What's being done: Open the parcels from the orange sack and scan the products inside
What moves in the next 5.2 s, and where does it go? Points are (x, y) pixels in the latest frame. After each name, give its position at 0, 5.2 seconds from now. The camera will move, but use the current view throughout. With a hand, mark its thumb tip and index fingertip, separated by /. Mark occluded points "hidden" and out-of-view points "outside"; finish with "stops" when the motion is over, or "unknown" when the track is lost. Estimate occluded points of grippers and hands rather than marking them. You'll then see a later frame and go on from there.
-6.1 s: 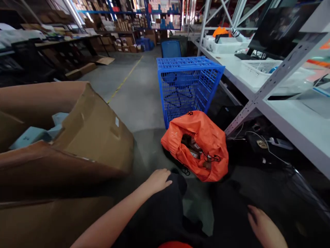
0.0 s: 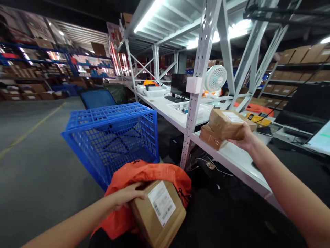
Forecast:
flat brown parcel with white label: (159, 211) (252, 152)
small brown parcel with white label: (229, 124) (220, 118)
left hand: (146, 194)/(149, 183) (175, 151)/(181, 143)
right hand: (243, 121)/(234, 126) (265, 139)/(269, 124)

